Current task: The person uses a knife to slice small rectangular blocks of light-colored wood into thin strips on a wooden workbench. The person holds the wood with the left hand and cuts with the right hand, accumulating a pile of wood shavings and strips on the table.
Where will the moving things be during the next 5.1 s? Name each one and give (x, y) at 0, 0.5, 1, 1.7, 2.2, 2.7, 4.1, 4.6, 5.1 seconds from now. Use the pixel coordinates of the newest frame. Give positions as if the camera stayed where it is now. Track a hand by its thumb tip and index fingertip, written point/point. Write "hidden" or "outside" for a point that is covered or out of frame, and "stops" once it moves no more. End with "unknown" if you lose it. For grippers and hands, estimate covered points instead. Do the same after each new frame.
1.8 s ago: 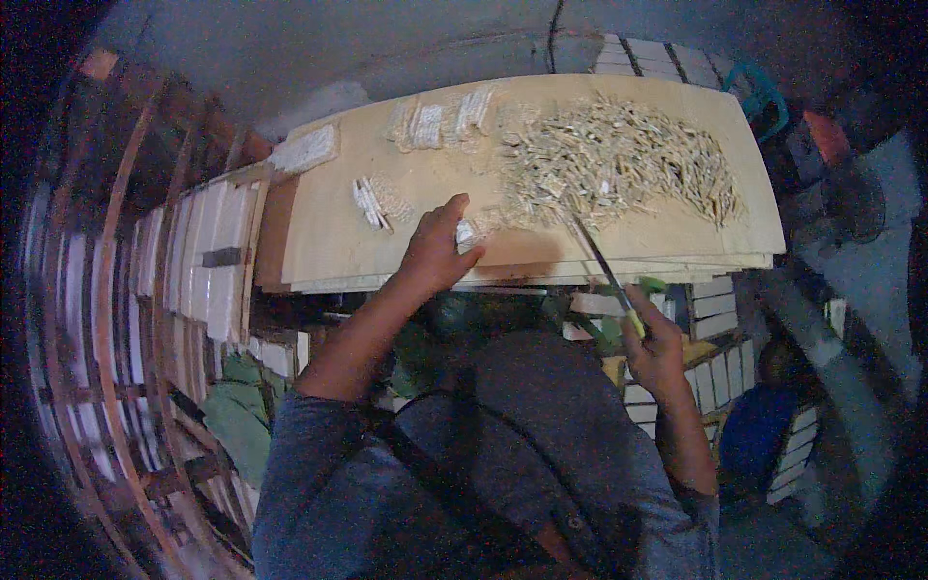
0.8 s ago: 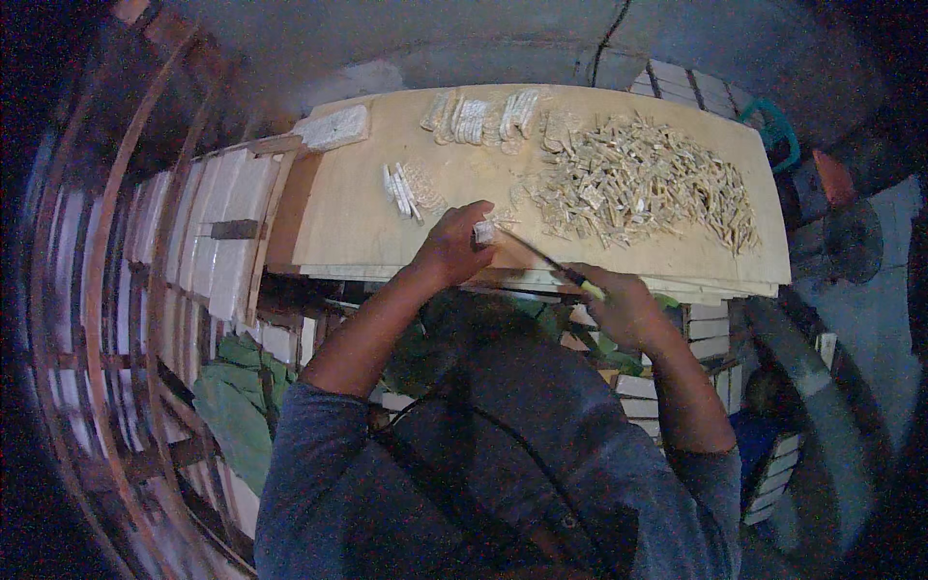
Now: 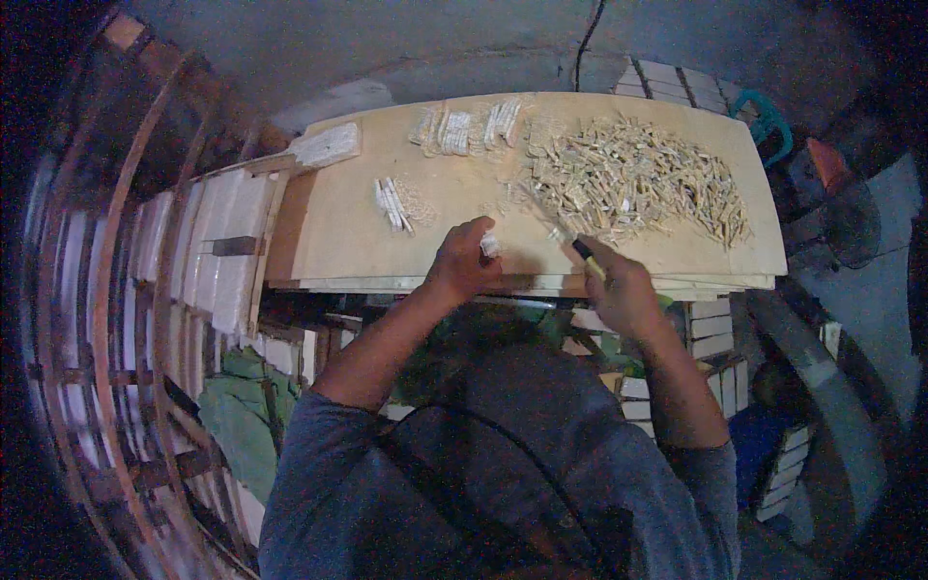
long knife with yellow and black handle: (568, 235) (545, 242) (533, 267) (522, 258) (504, 239) (534, 258) (542, 269) (526, 265) (524, 264)
left hand: (497, 261)/(489, 222) (496, 259)/(481, 218) (501, 254)/(488, 226) (495, 255)/(498, 241) (490, 254)/(495, 241) (497, 255)/(495, 243) (482, 248)/(478, 235) (488, 264)/(493, 248) (498, 266)/(498, 246)
right hand: (584, 275)/(584, 240) (566, 284)/(560, 253) (556, 305)/(549, 272) (547, 309)/(535, 268) (531, 290)/(519, 251) (560, 310)/(549, 263) (565, 311)/(558, 274) (548, 304)/(540, 268) (546, 301)/(538, 268)

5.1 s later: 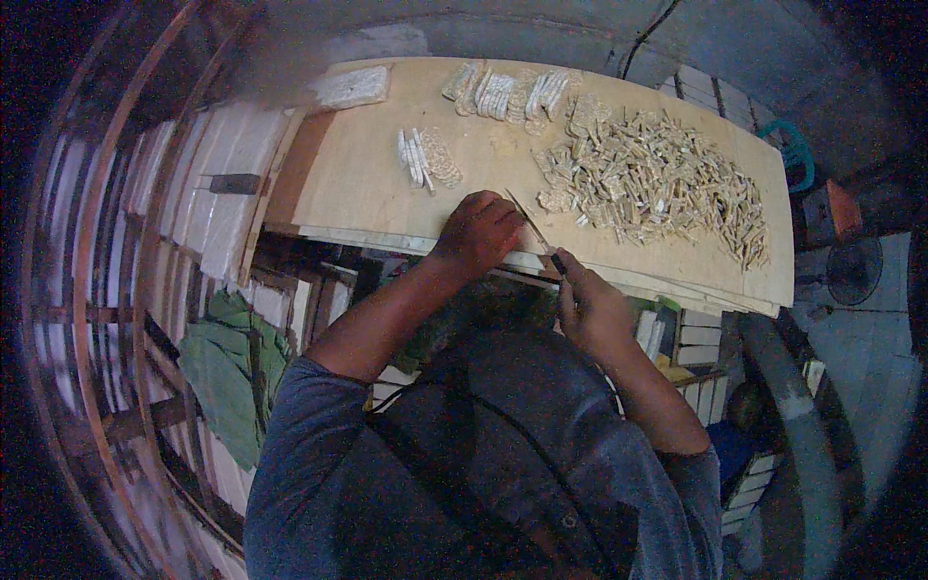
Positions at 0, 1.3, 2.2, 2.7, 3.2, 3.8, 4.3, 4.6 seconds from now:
long knife with yellow and black handle: (547, 245) (561, 244) (569, 243) (588, 253) (604, 254) (617, 265) (570, 248) (506, 223)
stack of white-edged pale slices: (412, 157) (412, 157) (416, 159) (393, 147) (364, 152) stops
bunch of thin pale slices: (441, 158) (441, 158) (441, 158) (441, 158) (435, 144) (414, 138) (466, 194) (466, 189)
left hand: (515, 241)/(519, 221) (498, 235)/(498, 223) (449, 189)/(401, 147) (402, 162)/(381, 135) (465, 165)/(438, 134) (412, 162)/(407, 133) (464, 205)/(459, 174) (471, 203)/(462, 172)
right hand: (564, 287)/(561, 251) (576, 289)/(573, 255) (582, 288)/(588, 252) (602, 298)/(605, 264) (619, 305)/(623, 270) (624, 313)/(632, 278) (578, 286)/(584, 247) (523, 262)/(521, 226)

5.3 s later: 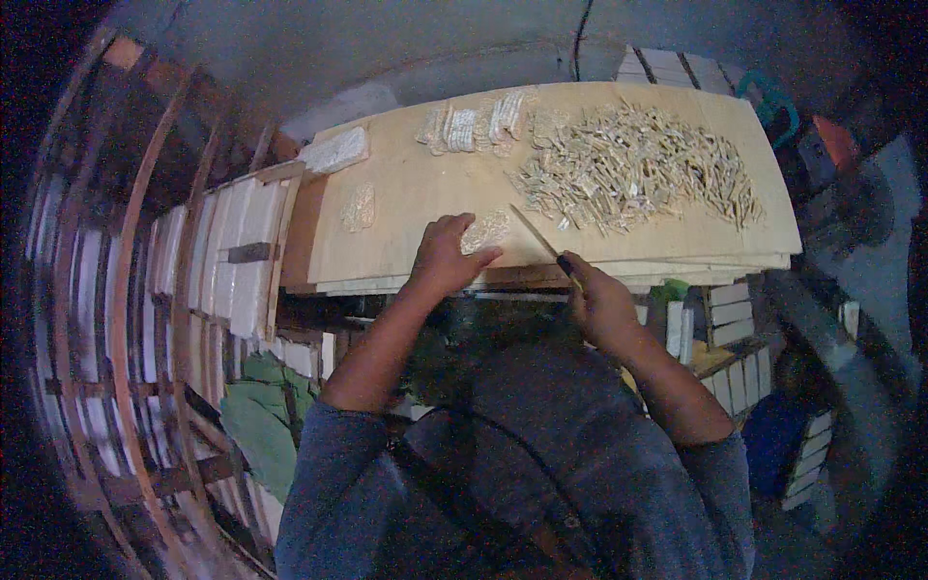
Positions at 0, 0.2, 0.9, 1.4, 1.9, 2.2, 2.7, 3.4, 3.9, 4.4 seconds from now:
long knife with yellow and black handle: (551, 249) (538, 249) (547, 242) (518, 233) (514, 232) (533, 251) (511, 235) (534, 258) (524, 252) (510, 246)
left hand: (487, 247)/(468, 220) (490, 249)/(473, 221) (502, 241)/(486, 214) (498, 239)/(500, 222) (497, 238)/(497, 226) (498, 239)/(499, 226) (498, 240)/(496, 230) (496, 244)/(495, 235) stops
right hand: (574, 286)/(567, 252) (563, 293)/(554, 258) (569, 292)/(559, 247) (550, 283)/(535, 242) (545, 282)/(531, 239) (559, 298)/(548, 255) (537, 287)/(525, 242) (556, 304)/(544, 260) (549, 299)/(537, 262) (538, 292)/(523, 249)

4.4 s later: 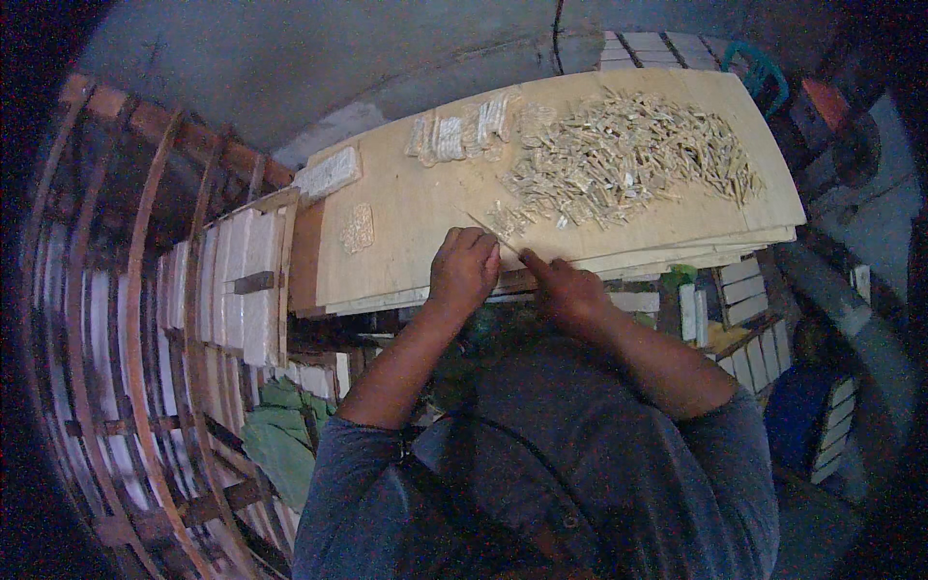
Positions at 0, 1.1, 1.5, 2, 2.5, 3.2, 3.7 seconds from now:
long knife with yellow and black handle: (512, 249) (530, 268) (575, 210) (554, 219) (547, 248) stops
bunch of thin pale slices: hidden hidden (485, 247) (464, 249) (497, 239) stops
left hand: (494, 251)/(492, 244) (491, 257)/(488, 250) (493, 260)/(480, 230) (474, 261)/(458, 225) (506, 256)/(483, 218) (504, 250)/(489, 226) (502, 255)/(492, 231)
right hand: (545, 293)/(526, 252) (563, 314)/(546, 274) (594, 255)/(587, 216) (575, 267)/(569, 230) (571, 286)/(562, 251) stops

